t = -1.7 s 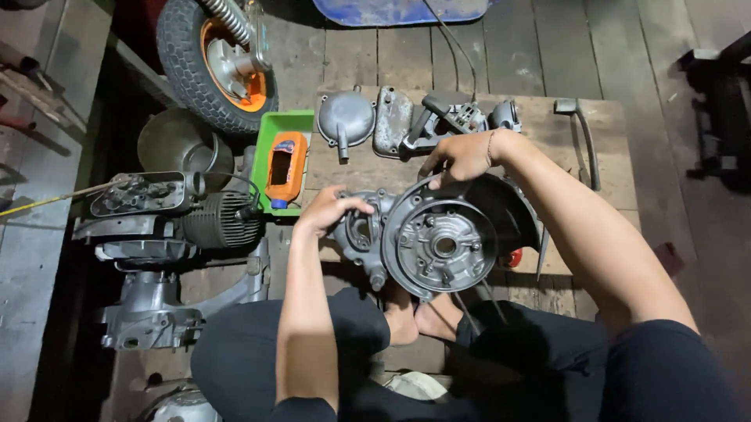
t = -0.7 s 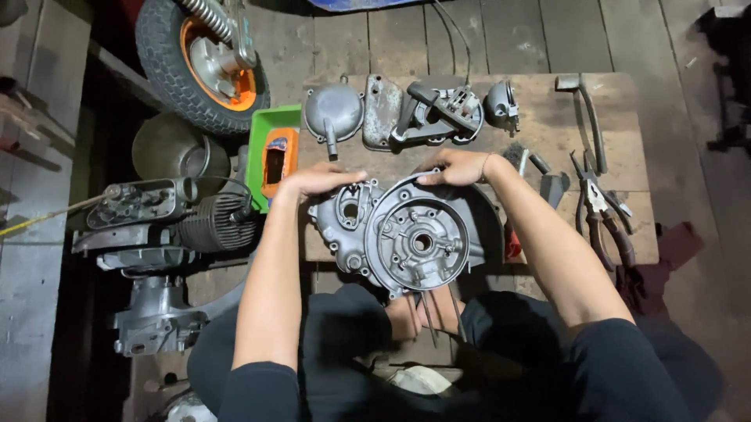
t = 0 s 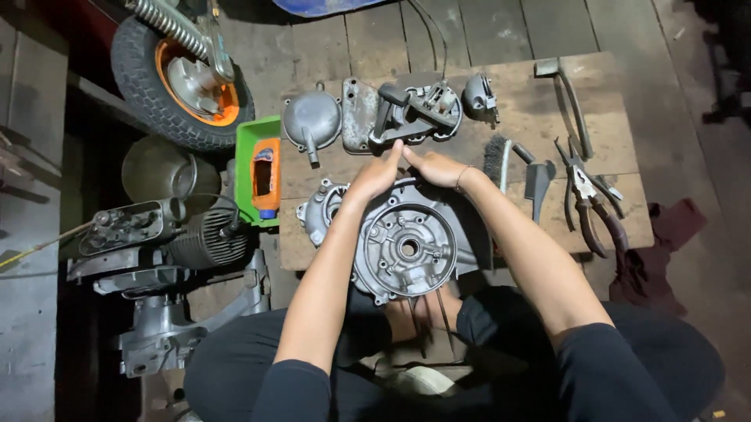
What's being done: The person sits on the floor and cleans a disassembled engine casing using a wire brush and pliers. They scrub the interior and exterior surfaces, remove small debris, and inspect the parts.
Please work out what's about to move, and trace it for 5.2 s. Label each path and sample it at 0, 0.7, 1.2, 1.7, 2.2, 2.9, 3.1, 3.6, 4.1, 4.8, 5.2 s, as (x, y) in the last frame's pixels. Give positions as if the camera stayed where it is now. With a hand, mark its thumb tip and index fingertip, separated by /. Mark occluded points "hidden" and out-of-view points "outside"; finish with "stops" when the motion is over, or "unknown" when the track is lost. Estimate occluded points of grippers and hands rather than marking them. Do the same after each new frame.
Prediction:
small metal nut: hidden hidden hidden hidden hidden hidden (523, 217) (541, 196) (452, 194) (428, 189) (428, 187)
left hand: (406, 139)/(388, 171) (409, 141)/(391, 165) (406, 139)/(397, 169) (405, 134)/(403, 163) (409, 140)/(406, 164) (406, 132)/(407, 159) (407, 133)/(406, 160) (406, 133)/(406, 160) (408, 134)/(406, 157) (407, 130)/(407, 155) (400, 131)/(399, 154)
right hand: (396, 145)/(410, 174) (418, 141)/(422, 150) (423, 144)/(431, 147) (429, 143)/(427, 153) (562, 179)/(563, 174) (519, 223)/(523, 204) (522, 219)/(526, 199) (546, 192)/(552, 175) (463, 188)/(480, 168) (422, 186)/(441, 175) (422, 187)/(440, 173)

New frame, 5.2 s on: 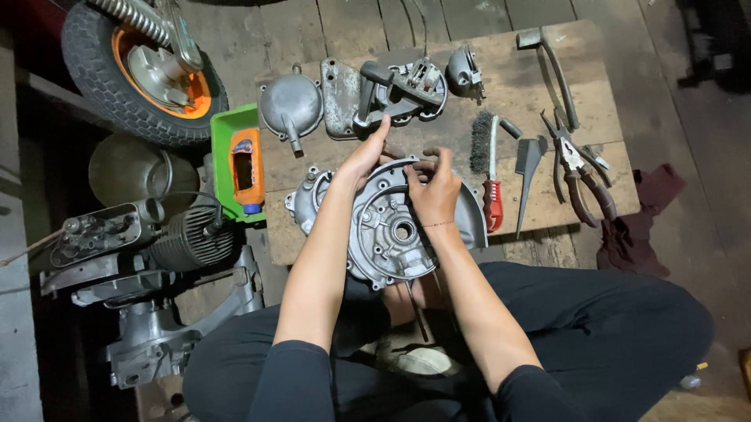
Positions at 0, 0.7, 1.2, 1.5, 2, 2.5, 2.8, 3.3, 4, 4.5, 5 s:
left hand: (382, 112)/(382, 137) (385, 108)/(388, 137) (385, 109)/(384, 134) (387, 107)/(386, 135) (387, 110)/(386, 137) (386, 113)/(384, 136) (394, 140)/(387, 152) (403, 153)/(393, 161) stops
right hand: (408, 168)/(426, 153) (403, 168)/(409, 164) stops

